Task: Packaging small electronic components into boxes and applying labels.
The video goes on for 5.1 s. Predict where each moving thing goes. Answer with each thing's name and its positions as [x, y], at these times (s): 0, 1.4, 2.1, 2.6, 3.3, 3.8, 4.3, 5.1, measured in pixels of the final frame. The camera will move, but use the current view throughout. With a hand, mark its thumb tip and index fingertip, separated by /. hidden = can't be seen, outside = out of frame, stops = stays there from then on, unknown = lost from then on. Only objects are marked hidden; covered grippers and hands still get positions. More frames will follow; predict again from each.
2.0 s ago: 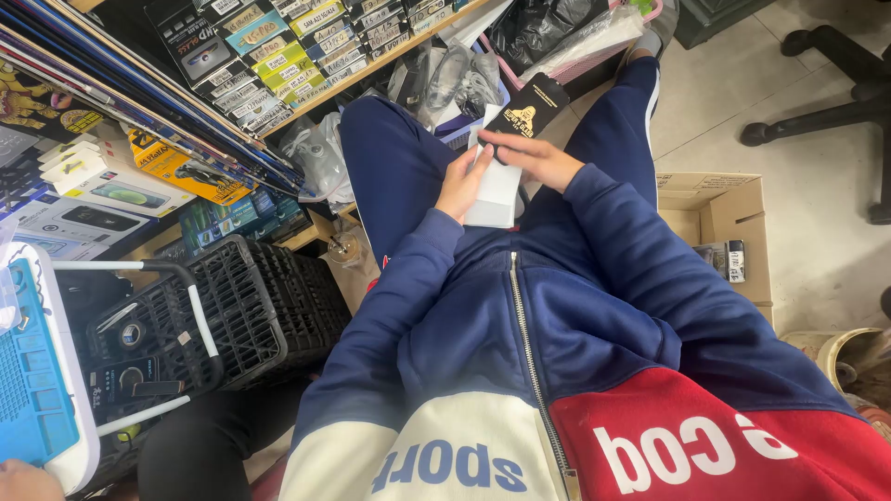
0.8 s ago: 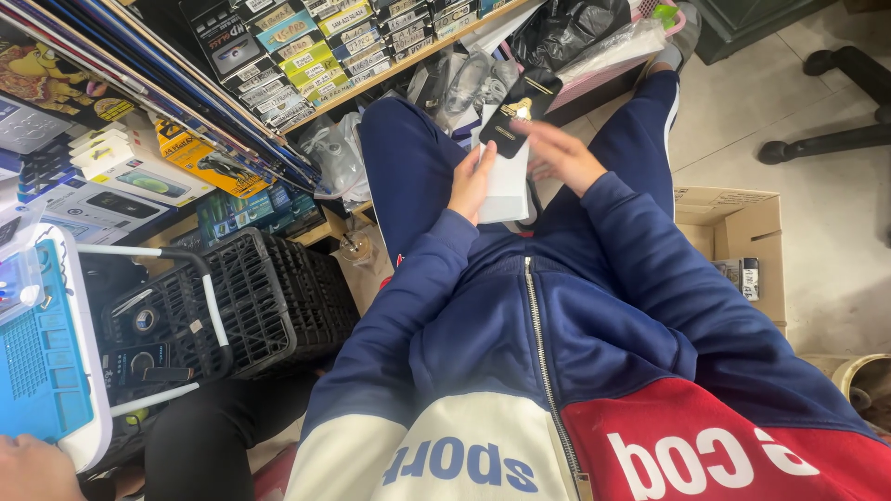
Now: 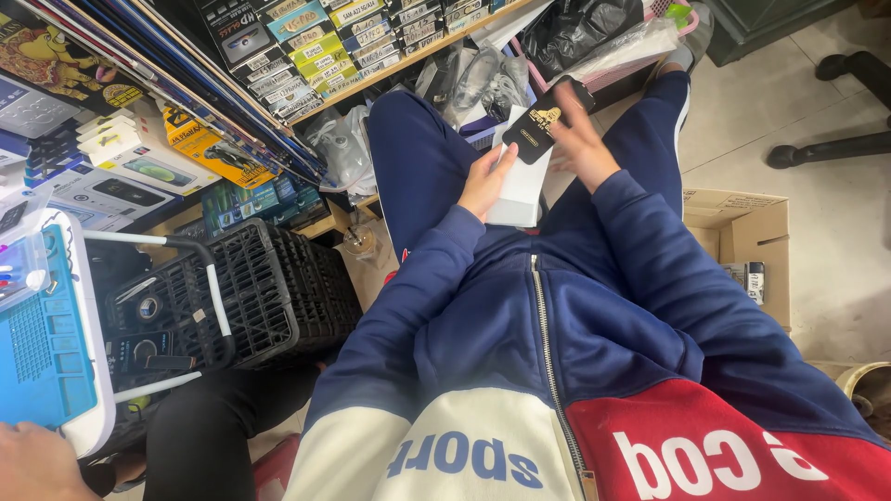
stack of white paper sleeves: [518, 186] [527, 186] [521, 184] [509, 178] [518, 180] [522, 179] [520, 174] [520, 163]
black screen protector with gold logo: [547, 120] [574, 98] [550, 122] hidden hidden hidden hidden hidden
white paper sleeve: hidden hidden hidden [517, 183] [775, 218] [720, 304] hidden hidden
left hand: [515, 147]/[526, 148] [529, 158]/[536, 161] [524, 151]/[534, 156] [522, 145]/[521, 150] [506, 148]/[532, 160] [512, 147]/[536, 160] [527, 152]/[532, 153] [518, 147]/[505, 124]
right hand: [553, 121]/[557, 89] [581, 101]/[574, 95] [556, 126]/[568, 110] [532, 153]/[533, 139] [816, 223]/[819, 225] [738, 315]/[736, 312] [776, 249]/[780, 244] [555, 116]/[556, 106]

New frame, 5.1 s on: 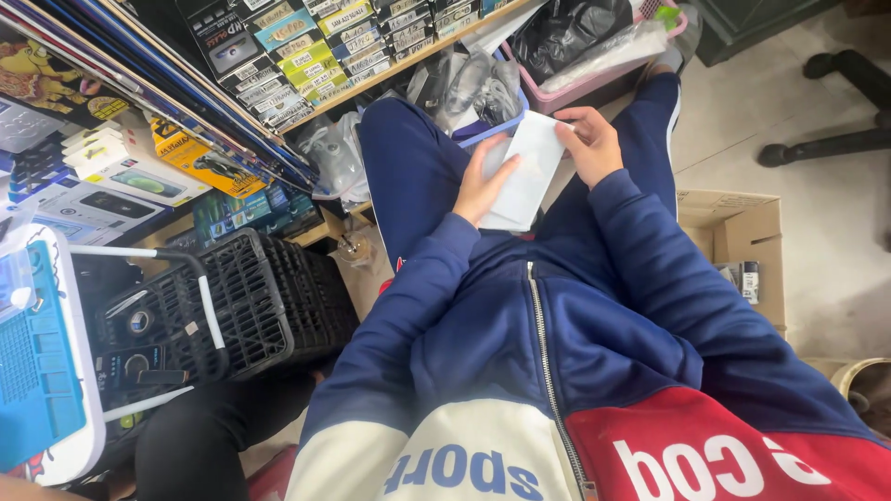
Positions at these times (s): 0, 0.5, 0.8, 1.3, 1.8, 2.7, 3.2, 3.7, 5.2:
stack of white paper sleeves: [522, 173] [522, 186] [533, 188] [525, 182] [512, 192] [506, 191] [505, 190] [502, 185] [508, 194]
black screen protector with gold logo: hidden hidden [567, 130] [606, 99] [550, 128] [541, 124] [537, 123] [528, 116] [545, 126]
left hand: [520, 158]/[506, 134] [526, 162]/[530, 166] [532, 169]/[536, 177] [524, 160]/[528, 166] [509, 153]/[520, 154] [504, 146]/[508, 143] [499, 145]/[503, 143] [494, 141]/[496, 141] [508, 151]/[513, 148]
right hand: [557, 125]/[558, 115] [541, 138]/[541, 145] [587, 104]/[585, 111] [630, 91]/[627, 94] [570, 111]/[598, 73] [516, 160]/[501, 145] [520, 164]/[510, 143] [526, 151]/[520, 123] [516, 168]/[505, 149]

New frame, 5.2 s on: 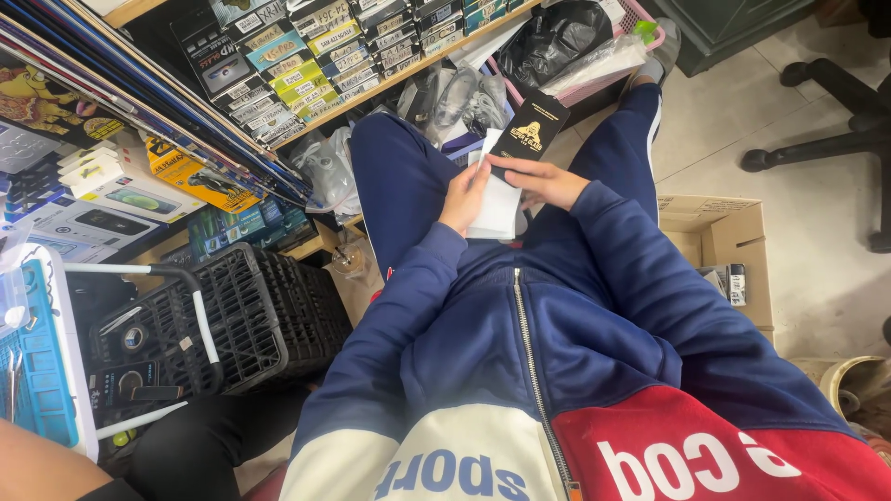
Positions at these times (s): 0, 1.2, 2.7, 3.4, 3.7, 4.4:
right hand: [500, 176]/[490, 158] [505, 178]/[490, 175] [499, 180]/[489, 163] [496, 183]/[484, 157] [541, 123]/[554, 91] [550, 117]/[559, 88]

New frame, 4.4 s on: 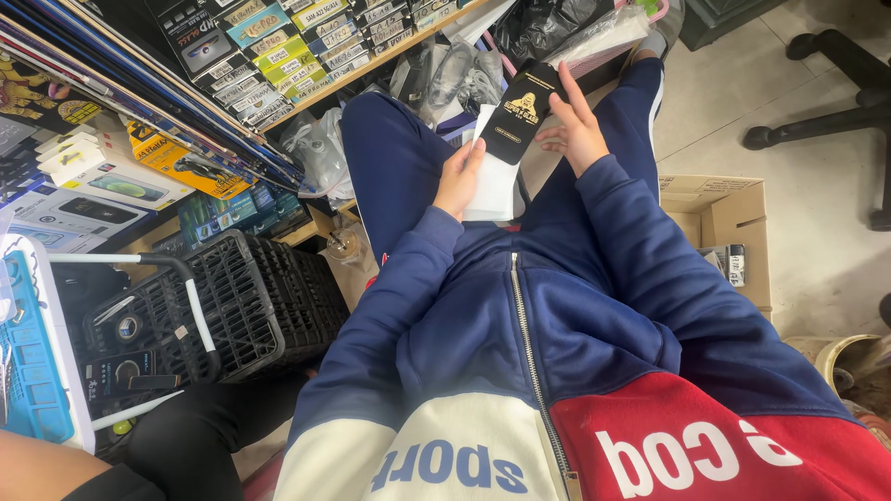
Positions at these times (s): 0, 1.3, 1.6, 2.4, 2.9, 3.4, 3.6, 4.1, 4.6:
black screen protector with gold logo: [522, 111] [526, 115] [532, 118] [522, 112] [519, 109] [507, 104] [509, 104] [530, 118] [539, 123]
left hand: [481, 141]/[496, 143] [486, 144]/[498, 147] [489, 146]/[502, 146] [489, 138]/[492, 136] [486, 137]/[491, 136] [479, 135]/[481, 133] [478, 138]/[481, 137] [489, 147]/[501, 151] [496, 151]/[509, 152]
right hand: [550, 95]/[560, 64] [526, 115]/[517, 91] [523, 124]/[524, 82] [504, 140]/[499, 112] [524, 121]/[514, 112] [507, 148]/[494, 137] [507, 153]/[497, 156] [521, 125]/[519, 90] [563, 96]/[589, 64]

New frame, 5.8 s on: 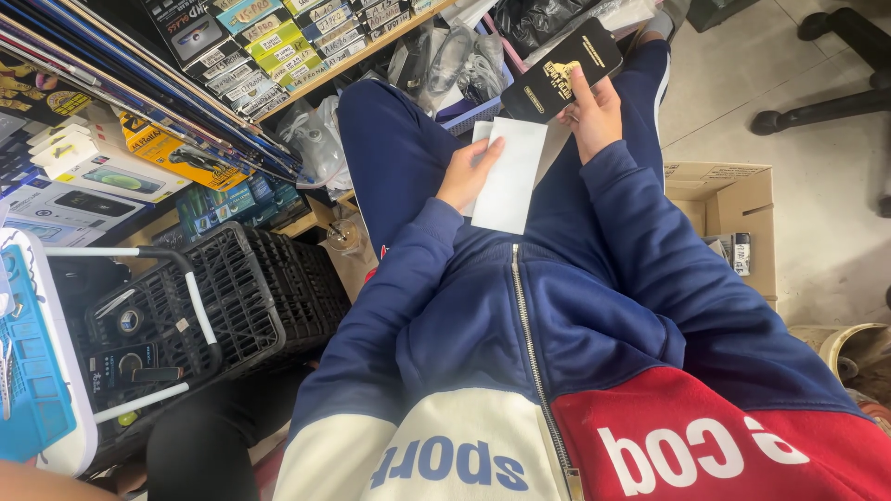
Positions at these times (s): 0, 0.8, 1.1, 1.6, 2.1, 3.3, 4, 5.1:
stack of white paper sleeves: [507, 175] [504, 175] [494, 171] [481, 171] [488, 168] [491, 169] [488, 162] [491, 159]
black screen protector with gold logo: [561, 74] [534, 101] [509, 110] hidden hidden hidden hidden hidden
white paper sleeve: hidden hidden hidden [548, 117] [748, 216] [688, 224] stops
left hand: [501, 141]/[511, 150] [503, 139]/[513, 144] [490, 133]/[501, 135] [468, 130]/[491, 134] [473, 134]/[500, 142] [485, 137]/[505, 136] [494, 138]/[479, 108] [488, 133]/[492, 138]
right hand: [576, 67]/[570, 64] [537, 96]/[555, 63] [518, 118]/[512, 108] [576, 90]/[587, 70] [786, 215]/[785, 223] [741, 197]/[756, 187] [510, 119]/[512, 105] [525, 97]/[529, 113]

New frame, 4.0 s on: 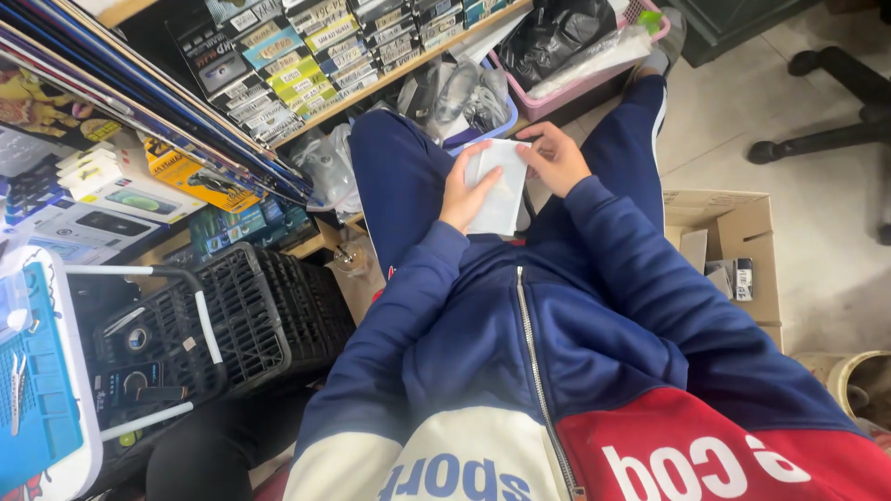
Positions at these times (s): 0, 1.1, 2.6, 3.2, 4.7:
black screen protector with gold logo: hidden [527, 125] [521, 132] [518, 131] [494, 120]
left hand: [503, 165]/[489, 138] [498, 160]/[501, 165] [491, 162]/[502, 166] [489, 161]/[499, 162] [473, 155]/[483, 159]
right hand: [518, 147]/[519, 135] [532, 128]/[536, 142] [538, 117]/[554, 83] [532, 121]/[552, 85] [508, 150]/[497, 126]

